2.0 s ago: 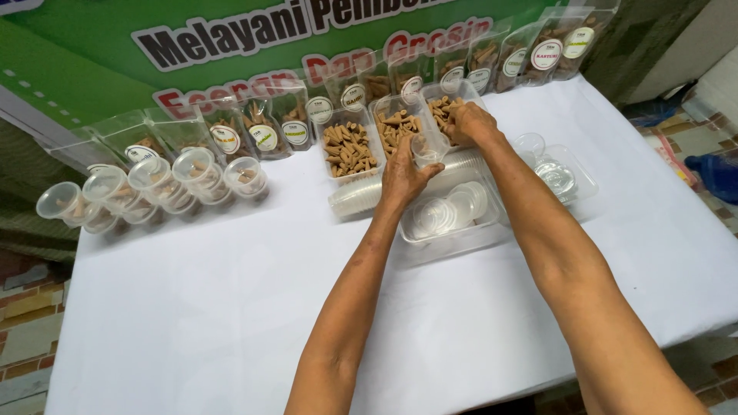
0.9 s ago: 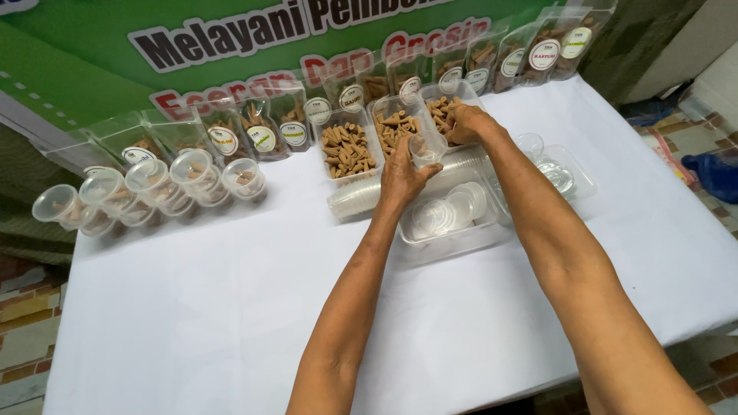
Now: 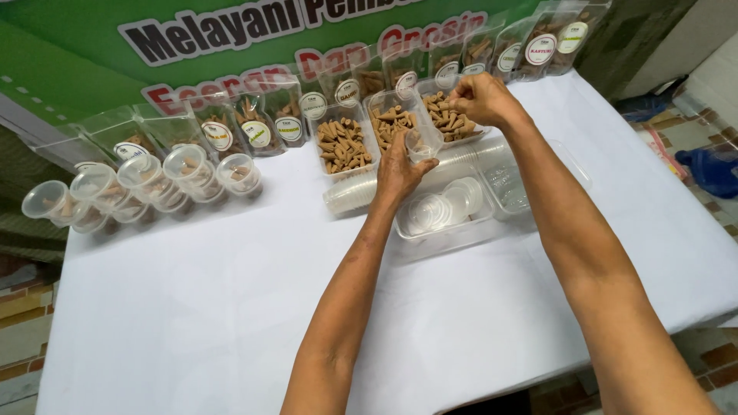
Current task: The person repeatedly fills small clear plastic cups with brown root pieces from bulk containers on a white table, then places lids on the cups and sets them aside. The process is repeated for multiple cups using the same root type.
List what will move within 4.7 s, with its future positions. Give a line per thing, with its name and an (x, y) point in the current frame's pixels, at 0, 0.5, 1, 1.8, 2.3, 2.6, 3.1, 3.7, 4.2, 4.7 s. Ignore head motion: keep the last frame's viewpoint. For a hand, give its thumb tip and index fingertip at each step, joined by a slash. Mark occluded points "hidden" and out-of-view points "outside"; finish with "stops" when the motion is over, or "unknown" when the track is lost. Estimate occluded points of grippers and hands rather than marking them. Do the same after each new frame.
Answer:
small clear plastic cup: (421, 144) (421, 144) (375, 145) (377, 143) (378, 144) (378, 144) (377, 143) (374, 143) (327, 153) (328, 151)
brown root piece: (447, 101) (422, 129) hidden hidden hidden hidden hidden hidden hidden hidden
brown root piece: hidden hidden hidden hidden hidden (383, 122) (392, 103) (379, 122) hidden hidden
left hand: (437, 163)/(416, 138) (439, 163)/(417, 136) (393, 162)/(364, 137) (393, 162)/(365, 136) (394, 162)/(366, 136) (393, 163)/(365, 136) (393, 162)/(365, 136) (391, 160)/(364, 134) (345, 167)/(312, 146) (346, 165)/(313, 146)
right hand: (450, 103)/(451, 105) (420, 129)/(423, 126) (406, 125)/(401, 118) (394, 134)/(391, 129) (385, 140)/(385, 133) (378, 135)/(378, 125) (394, 110)/(390, 99) (378, 119)/(377, 116) (354, 148)/(357, 141) (348, 153)/(356, 145)

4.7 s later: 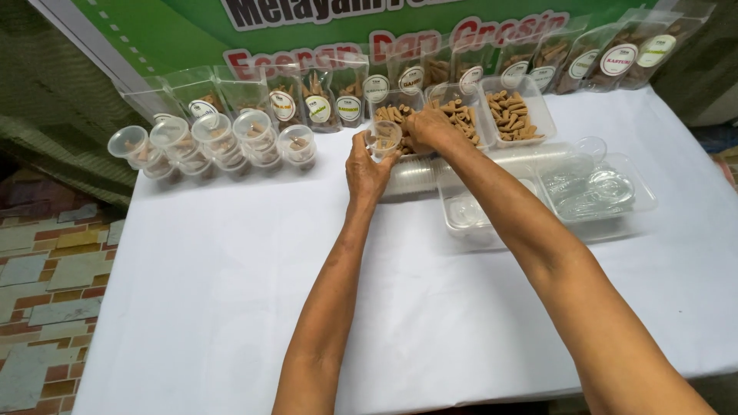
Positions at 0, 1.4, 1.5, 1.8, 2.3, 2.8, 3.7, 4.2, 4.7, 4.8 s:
right hand: (400, 144)/(408, 137) (390, 121)/(383, 112) (384, 124)/(379, 114) (391, 130)/(385, 123) (410, 130)/(410, 132) (410, 129)/(408, 123) (397, 137)/(400, 134) (402, 138)/(406, 136) (404, 132)/(402, 128) (406, 124)/(404, 116)

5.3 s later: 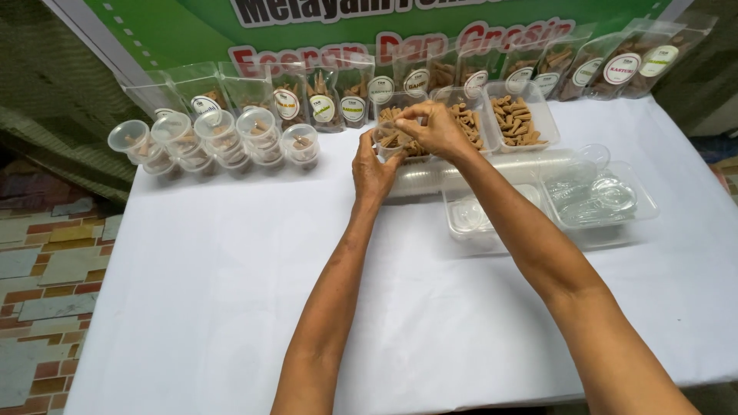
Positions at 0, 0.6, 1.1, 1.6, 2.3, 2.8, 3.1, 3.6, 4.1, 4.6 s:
small clear plastic cup: (390, 139) (391, 143) (389, 215) (394, 217) stops
left hand: (405, 154)/(381, 129) (406, 162)/(379, 125) (395, 239)/(382, 201) (398, 239)/(381, 197) (399, 238)/(382, 199) (400, 239)/(382, 200) (402, 239)/(384, 200) (401, 239)/(383, 200) (401, 239)/(382, 199) (401, 230)/(394, 208)
right hand: (396, 125)/(395, 116) (406, 134)/(400, 119) (395, 234)/(403, 202) (403, 234)/(409, 208) (421, 240)/(418, 222) (468, 217)/(481, 196) (467, 225)/(476, 200) (478, 196)/(478, 191) (484, 186)/(486, 191) (448, 197)/(450, 189)

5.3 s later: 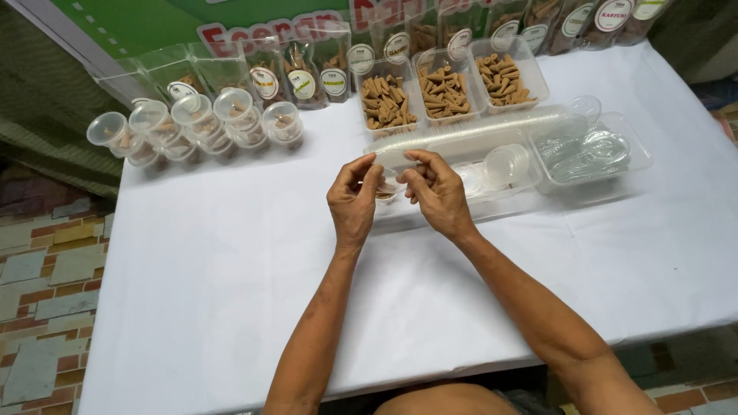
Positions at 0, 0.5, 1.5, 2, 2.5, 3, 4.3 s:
round clear plastic lid: (391, 167) (385, 177) stops
left hand: (379, 167)/(374, 154) (374, 180)/(367, 166) (373, 183)/(363, 162) (377, 184)/(368, 164) (370, 183)/(359, 160) (374, 185)/(364, 162) (377, 184)/(366, 163)
right hand: (408, 173)/(406, 154) (403, 174)/(398, 167) (401, 175)/(397, 167) (401, 172)/(396, 161) (397, 176)/(395, 169) (400, 168)/(396, 163) (399, 168)/(396, 160)

